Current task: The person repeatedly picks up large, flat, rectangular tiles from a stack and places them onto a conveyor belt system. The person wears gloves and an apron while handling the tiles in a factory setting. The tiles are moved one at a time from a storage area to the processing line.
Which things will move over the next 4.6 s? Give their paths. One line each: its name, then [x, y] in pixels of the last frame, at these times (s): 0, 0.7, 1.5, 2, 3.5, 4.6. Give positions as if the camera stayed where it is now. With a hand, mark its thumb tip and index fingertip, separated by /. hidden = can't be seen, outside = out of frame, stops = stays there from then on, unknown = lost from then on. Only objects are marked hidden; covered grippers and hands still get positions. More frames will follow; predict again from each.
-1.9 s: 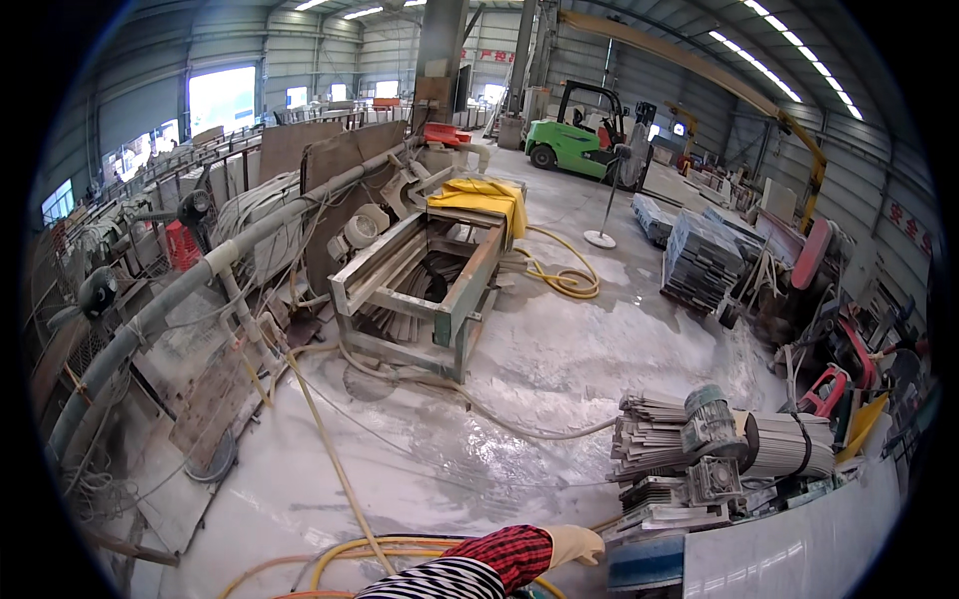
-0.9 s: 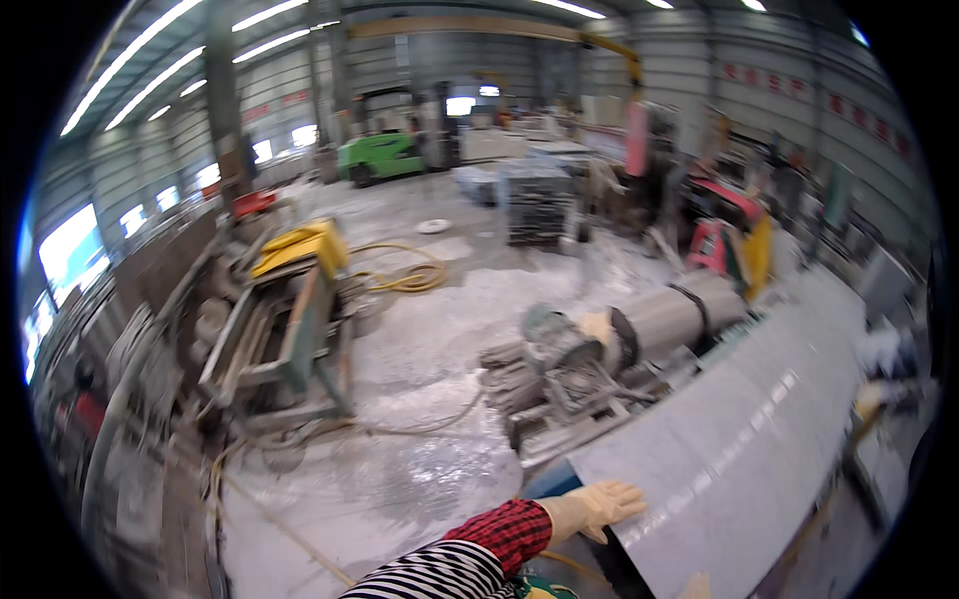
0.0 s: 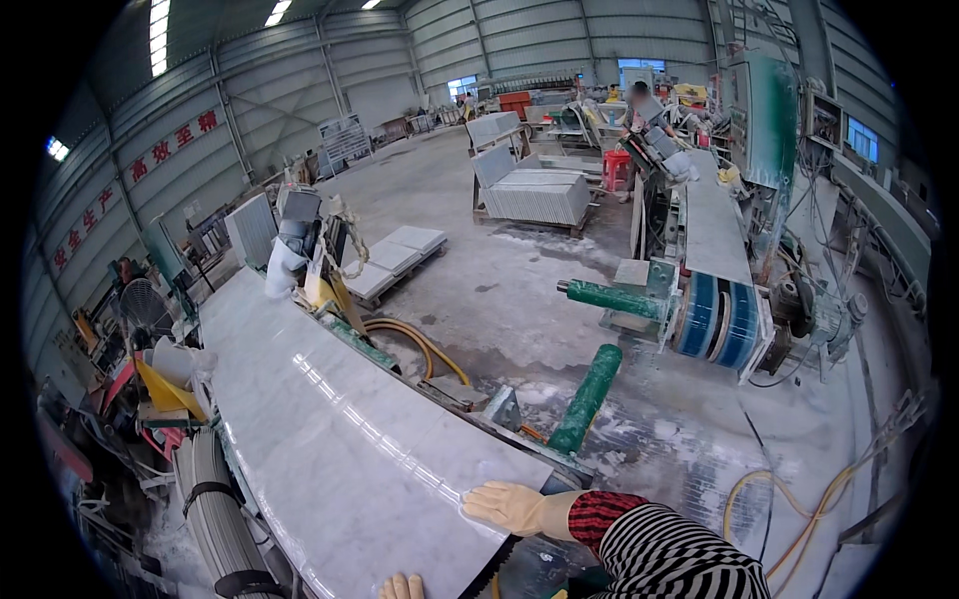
white marble tile: [412, 539] [422, 576] [402, 590] [414, 595] [377, 587] [373, 592]
left hand: outside/[415, 577] outside/[424, 570] outside/[433, 570] outside/[430, 575] [389, 561]/[363, 550] [398, 564]/[365, 552]
right hand: [494, 518]/[466, 508] [504, 509]/[475, 502] [495, 518]/[471, 508] [491, 523]/[467, 511] [473, 524]/[454, 512] [470, 532]/[449, 522]

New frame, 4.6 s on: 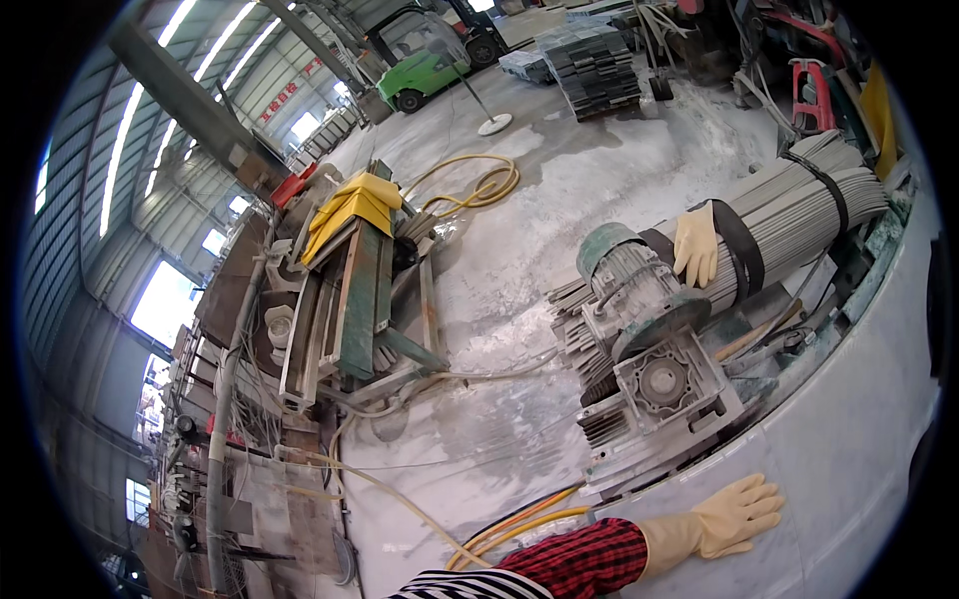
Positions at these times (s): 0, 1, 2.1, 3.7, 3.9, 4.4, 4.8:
white marble tile: [727, 532] [719, 541] [711, 522] [708, 579] outside outside outside
left hand: [743, 549]/[776, 513] [739, 550]/[771, 517] [639, 577]/[693, 562] [651, 569]/[677, 561] [633, 576]/[671, 572] [617, 560]/[662, 570] [614, 548]/[684, 546]
right hand: outside outside outside/[737, 597] outside outside outside outside

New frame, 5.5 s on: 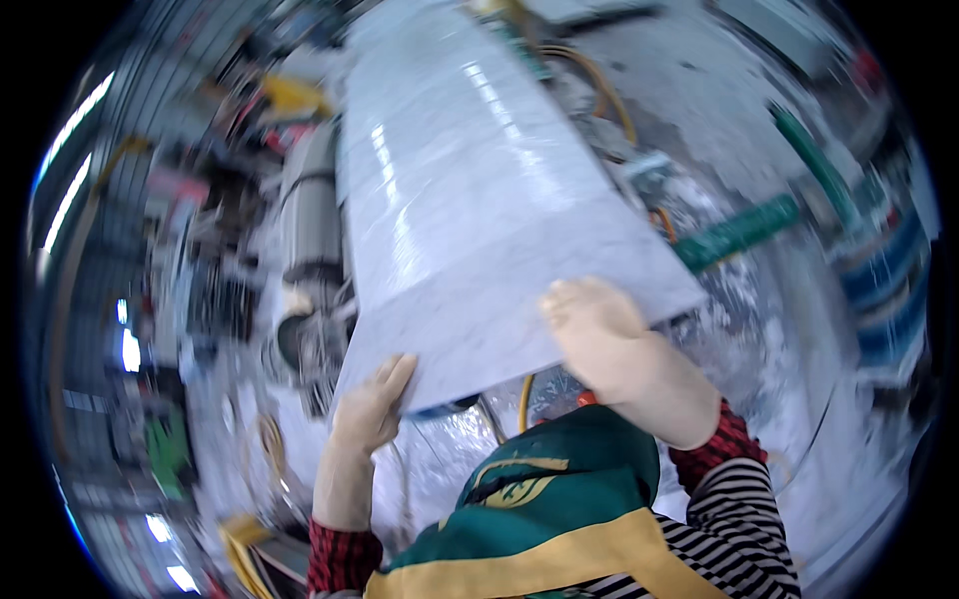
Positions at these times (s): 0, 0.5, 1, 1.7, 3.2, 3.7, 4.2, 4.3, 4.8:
white marble tile: [502, 307] [485, 282] [495, 255] [524, 306] [557, 334] [769, 225] [863, 312] [864, 319] [871, 311]
left hand: [390, 398]/[412, 360] [444, 374]/[455, 358] [428, 412]/[438, 397] [487, 432]/[495, 396] [415, 320]/[399, 327] [635, 200]/[604, 216] [818, 268]/[795, 276] [819, 270]/[795, 280] [813, 270]/[788, 276]
right hand: [567, 335]/[557, 309] [587, 272]/[609, 271] [603, 273]/[620, 246] [659, 399]/[652, 393] [555, 414]/[548, 419] [786, 300]/[775, 294] [890, 336]/[878, 336] [886, 340]/[875, 343] [813, 428]/[798, 425]

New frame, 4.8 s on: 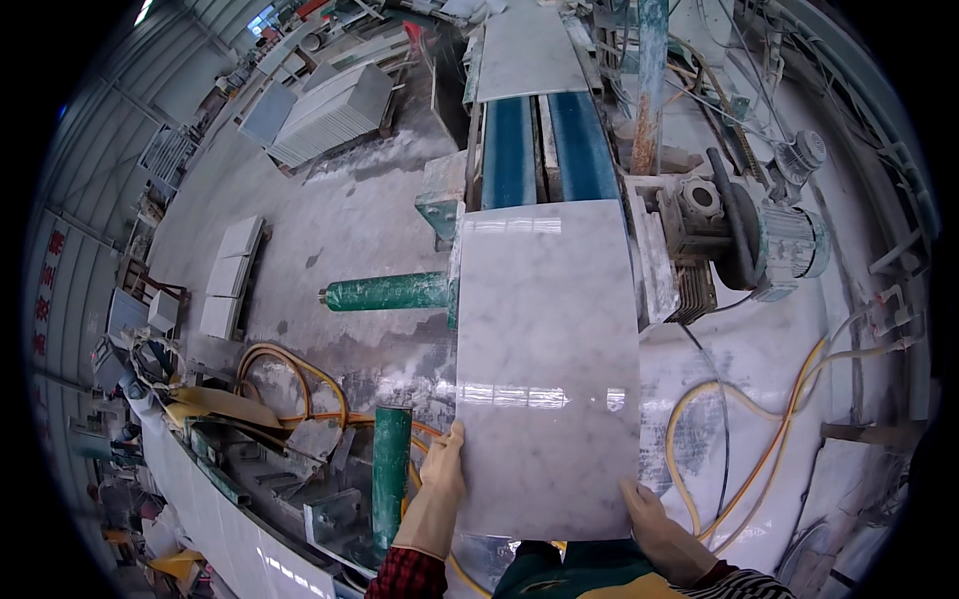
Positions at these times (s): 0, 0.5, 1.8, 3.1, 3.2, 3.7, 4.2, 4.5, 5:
white marble tile: [547, 359] [543, 303] [541, 183] [529, 180] [530, 183] [511, 174] stops
left hand: [458, 423]/[459, 437] [458, 355]/[451, 353] [491, 310]/[508, 329] [497, 273]/[517, 292] [489, 276]/[510, 296] [335, 508]/[364, 511] [326, 555]/[331, 552] [351, 594]/[335, 593] [353, 590]/[336, 589]
right hand: [624, 484]/[614, 486] [628, 400]/[617, 413] [625, 305]/[599, 324] [628, 264]/[604, 287] [627, 260]/[604, 285] [559, 365]/[546, 387] [527, 398]/[520, 413] [533, 437]/[538, 446] [507, 455]/[512, 462]

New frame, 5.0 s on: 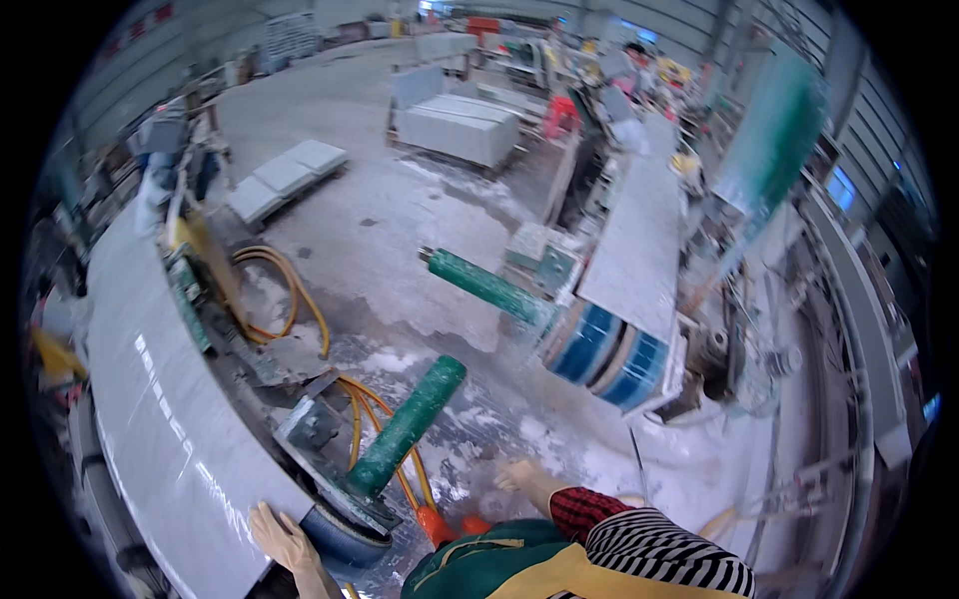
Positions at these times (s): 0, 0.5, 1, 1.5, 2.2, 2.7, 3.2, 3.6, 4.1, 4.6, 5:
white marble tile: [222, 517] [222, 517] [222, 517] [222, 517] [253, 535] [240, 518] [241, 516] [241, 521] [240, 535] stops
left hand: [283, 513]/[263, 502] outside outside outside [261, 592]/[232, 562] [261, 592]/[234, 563] [261, 592]/[239, 565] [259, 590]/[243, 565] [254, 590]/[244, 569] [259, 593]/[245, 571] [262, 596]/[247, 572]
right hand: [497, 465]/[493, 474] [357, 515]/[341, 493] [285, 531]/[261, 498] [288, 538]/[263, 521] [297, 557]/[277, 535] [296, 549]/[279, 535] [300, 551]/[279, 535] [302, 552]/[282, 538] [301, 556]/[288, 546] stops

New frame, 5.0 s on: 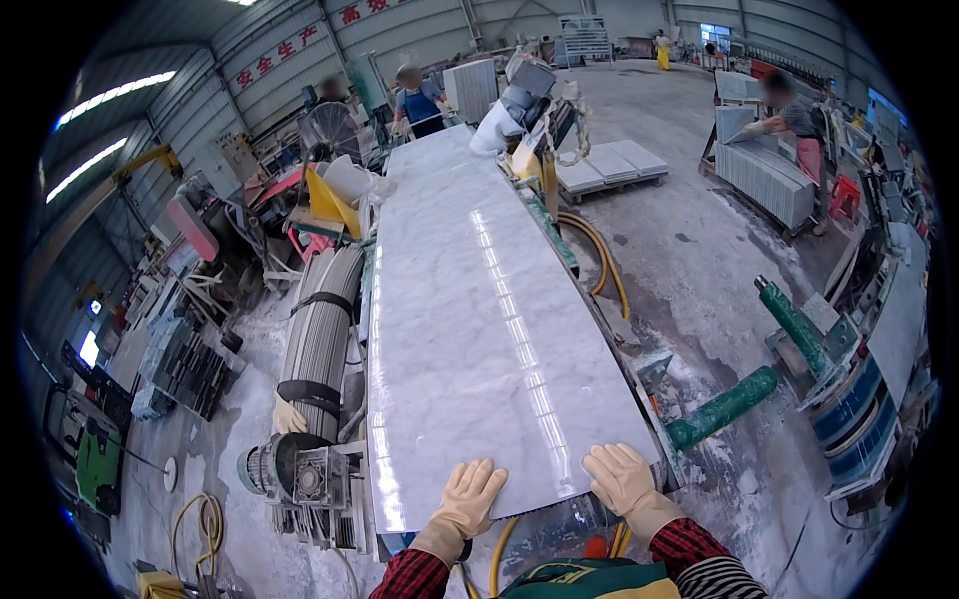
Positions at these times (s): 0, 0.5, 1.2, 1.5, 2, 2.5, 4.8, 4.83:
white marble tile: [502, 443] [502, 447] [506, 451] [508, 452] [518, 460] [510, 441] [461, 434] [464, 435]
left hand: [492, 502]/[503, 473] [494, 504]/[503, 476] [491, 516]/[503, 480] [488, 514]/[501, 483] [492, 507]/[507, 479] [447, 508]/[472, 472] [410, 569]/[415, 558] [410, 570]/[415, 558]
right hand: [597, 481]/[594, 465] [598, 482]/[596, 468] [599, 487]/[597, 471] [599, 489]/[596, 473] [603, 489]/[601, 471] [650, 525]/[654, 511] [549, 430]/[547, 432] [549, 429]/[548, 432]

